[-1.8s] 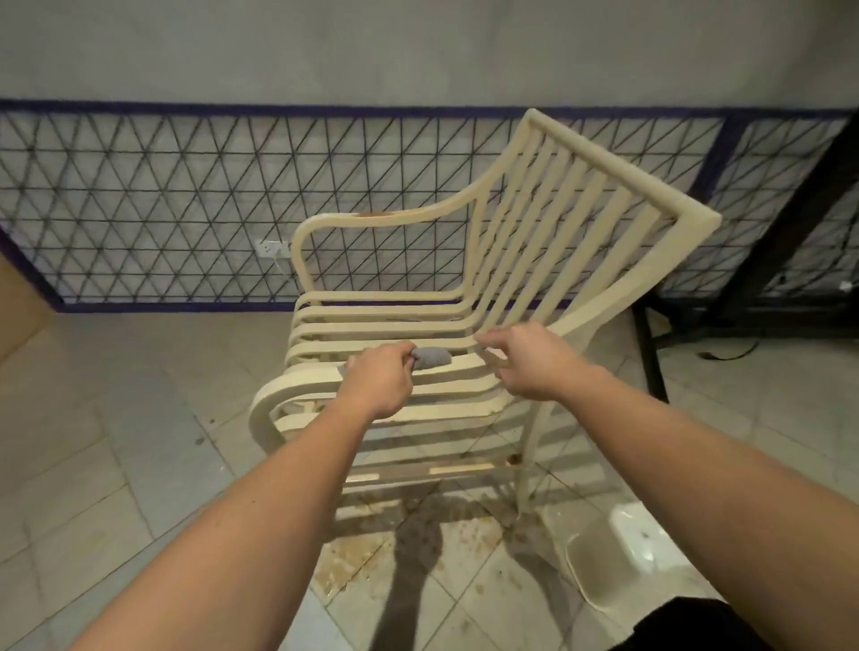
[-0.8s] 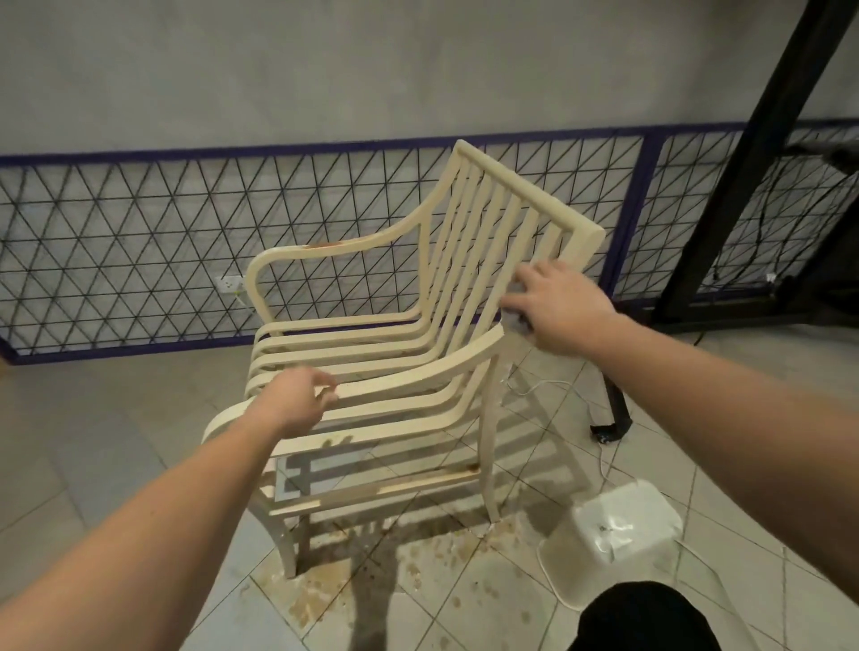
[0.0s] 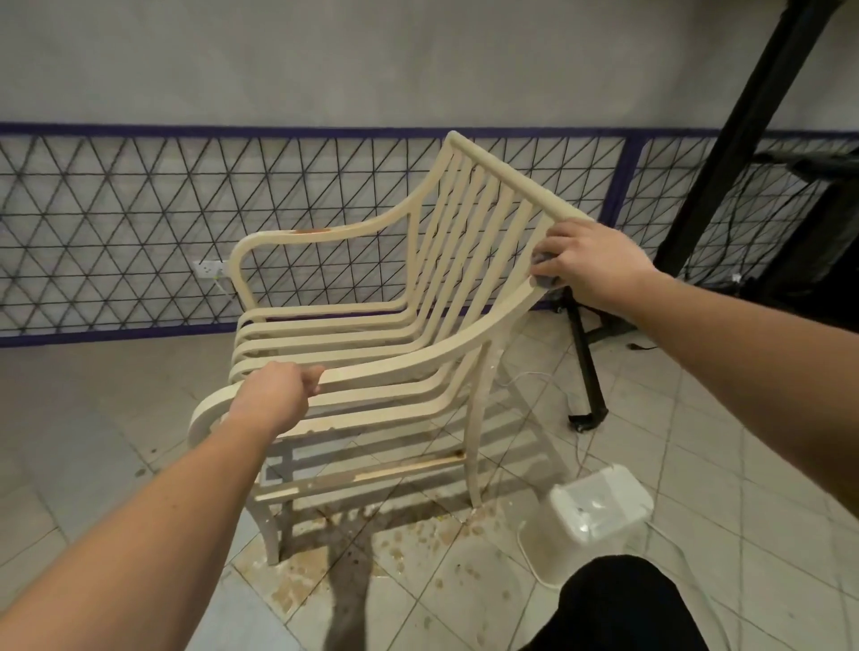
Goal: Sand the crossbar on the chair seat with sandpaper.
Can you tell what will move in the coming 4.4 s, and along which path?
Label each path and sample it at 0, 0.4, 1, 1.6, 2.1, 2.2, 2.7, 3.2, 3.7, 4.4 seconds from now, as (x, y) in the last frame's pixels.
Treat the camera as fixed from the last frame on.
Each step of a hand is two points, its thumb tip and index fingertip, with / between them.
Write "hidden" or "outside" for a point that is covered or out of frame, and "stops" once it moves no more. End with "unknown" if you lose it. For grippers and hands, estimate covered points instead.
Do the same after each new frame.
gray sandpaper sheet: (542, 273) (442, 353) (497, 321) (531, 340) (536, 354) (505, 342) (500, 355) (508, 370) (478, 414) (487, 414)
left hand: (302, 384)/(312, 383) (302, 383)/(313, 381) (301, 386)/(314, 384) (447, 348)/(463, 331) (443, 348)/(459, 333) (444, 349)/(459, 333) (434, 348)/(456, 327) (433, 348)/(459, 332) (429, 350)/(455, 327) (431, 347)/(453, 326)
right hand: (566, 283)/(540, 271) (464, 361)/(455, 364) (502, 326)/(493, 321) (518, 341)/(531, 327) (527, 356)/(538, 344) (504, 344)/(513, 333) (483, 363)/(501, 357) (493, 373)/(509, 364) (467, 419)/(470, 408) (473, 415)/(484, 408)

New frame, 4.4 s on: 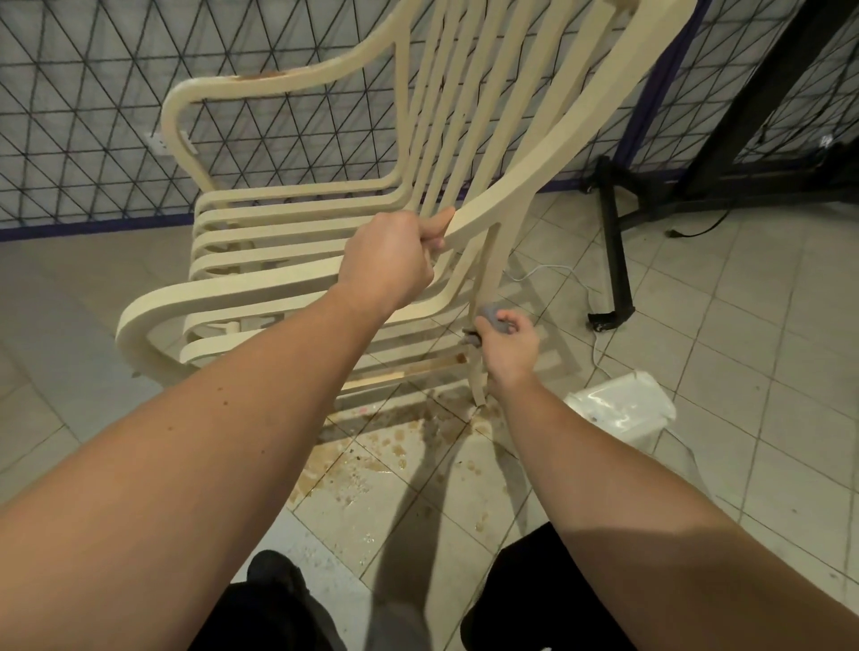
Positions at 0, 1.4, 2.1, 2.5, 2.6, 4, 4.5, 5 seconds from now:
gray sandpaper sheet: (494, 321) (457, 289) (454, 352) (490, 323) (501, 294) (483, 356) (425, 366) (374, 396)
left hand: (418, 237)/(451, 205) (378, 255)/(401, 251) (381, 248)/(402, 239) (381, 249)/(408, 231) (381, 250)/(407, 233) (374, 406)/(354, 372) (348, 409)/(332, 372) (344, 410)/(332, 371)
right hand: (476, 322)/(491, 313) (484, 314)/(459, 291) (469, 372)/(461, 368) (489, 312)/(505, 315) (497, 280)/(509, 279) (477, 356)/(484, 354) (447, 379)/(424, 357) (399, 413)/(366, 403)

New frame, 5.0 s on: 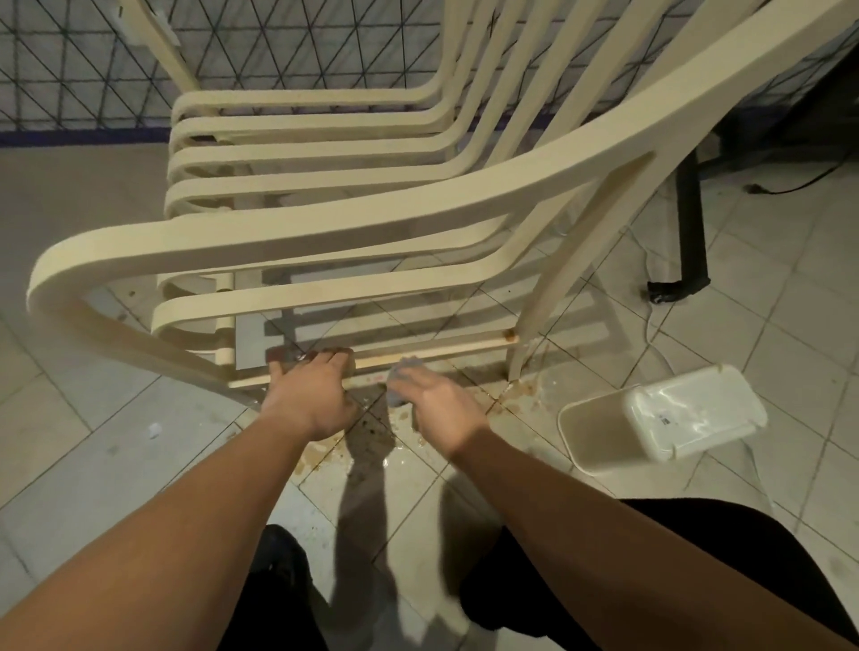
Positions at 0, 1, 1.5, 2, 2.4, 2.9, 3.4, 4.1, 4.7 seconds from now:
gray sandpaper sheet: (401, 380) (485, 344) (499, 326) (551, 375) (525, 368) (473, 352) (391, 381) (344, 368) (326, 374)
left hand: (364, 396)/(350, 344) (351, 399)/(347, 341) (353, 403)/(347, 341) (353, 401)/(348, 342) (350, 402)/(349, 341) (328, 393)/(321, 342) (280, 406)/(272, 363) (211, 404)/(184, 386) (198, 383)/(200, 366)
right hand: (432, 403)/(392, 389) (494, 357)/(489, 332) (501, 331)/(508, 324) (557, 386)/(562, 385) (521, 378)/(527, 370) (463, 359)/(468, 339) (413, 383)/(376, 364) (354, 376)/(331, 361) (320, 384)/(315, 371)

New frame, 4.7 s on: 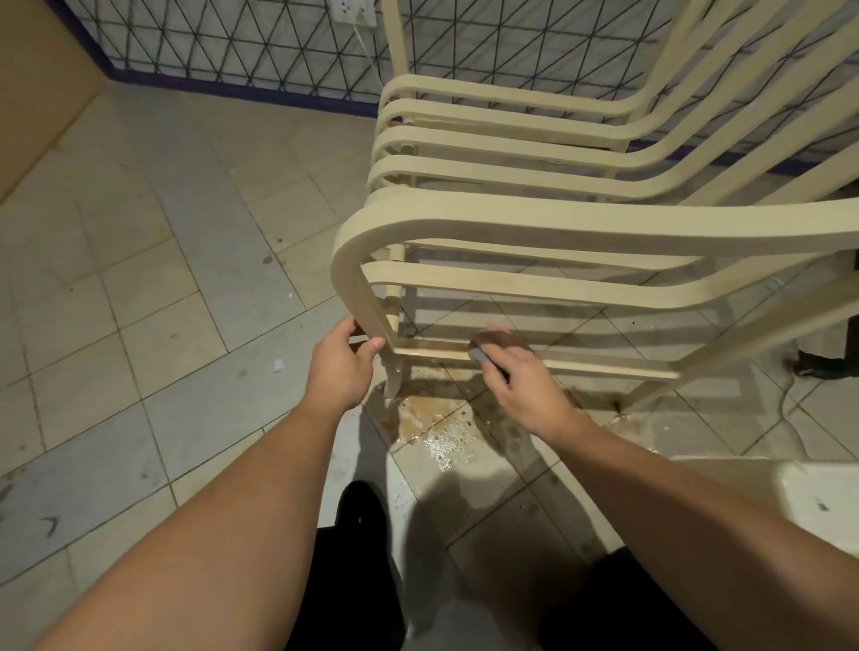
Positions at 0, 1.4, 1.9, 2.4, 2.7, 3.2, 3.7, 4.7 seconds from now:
gray sandpaper sheet: (483, 358) (440, 371) (428, 365) (415, 358) (390, 340) (414, 350) (409, 366) (388, 380)
left hand: (375, 336)/(379, 321) (382, 340)/(384, 323) (380, 344)/(384, 330) (378, 347)/(385, 332) (386, 380)/(391, 345) (371, 385)/(393, 338) (375, 385)/(390, 337) (392, 389)/(394, 400)
right hand: (478, 366)/(471, 352) (460, 388)/(421, 369) (435, 383)/(404, 361) (417, 360)/(410, 362) (388, 343)/(387, 318) (432, 356)/(407, 340) (440, 374)/(411, 347) (387, 371)/(387, 386)

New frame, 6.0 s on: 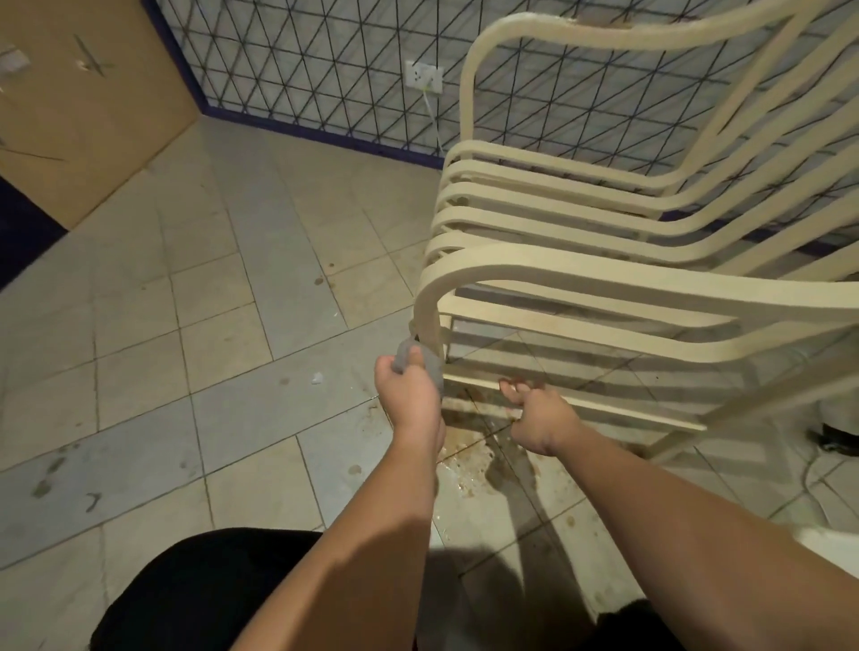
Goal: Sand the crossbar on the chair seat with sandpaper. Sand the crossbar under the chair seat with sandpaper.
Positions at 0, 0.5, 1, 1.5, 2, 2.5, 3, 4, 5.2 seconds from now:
gray sandpaper sheet: (420, 361) (477, 263) (745, 398) (719, 500) (624, 588) (684, 432) (537, 384) (425, 394) (532, 404)
left hand: (413, 350)/(412, 365) (489, 267)/(495, 241) (746, 380)/(755, 376) (704, 445)/(695, 455) (634, 480)/(633, 494) (431, 388)/(418, 380) (433, 342)/(431, 339) (434, 341)/(434, 336) (436, 344)/(440, 337)
right hand: (516, 427)/(501, 380) (525, 395)/(509, 383) (794, 385)/(779, 344) (770, 460)/(750, 459) (623, 566)/(625, 533) (704, 415)/(694, 409) (524, 397)/(510, 373) (450, 388)/(448, 374) (493, 417)/(471, 358)

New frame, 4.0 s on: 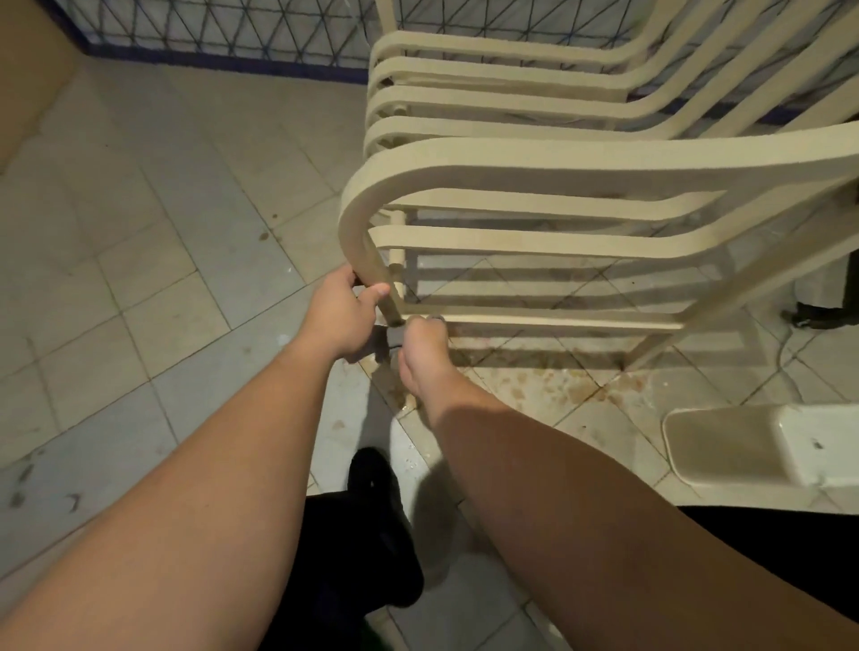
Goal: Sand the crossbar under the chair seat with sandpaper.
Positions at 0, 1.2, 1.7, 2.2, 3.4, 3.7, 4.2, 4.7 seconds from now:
gray sandpaper sheet: (385, 340) (501, 332) (391, 296) (413, 241) outside outside (638, 343) (456, 310)
left hand: (380, 280)/(381, 275) (383, 283)/(387, 275) (359, 306)/(390, 277) (335, 193)/(340, 85) (515, 206)/(547, 162) (503, 214)/(548, 146) (311, 263)/(303, 191) (341, 335)/(359, 303)
right hand: (412, 328)/(407, 314) (461, 352)/(430, 293) (400, 317)/(380, 264) (443, 233)/(415, 204) outside outside/(849, 232) (676, 339)/(665, 302) (470, 335)/(457, 313)

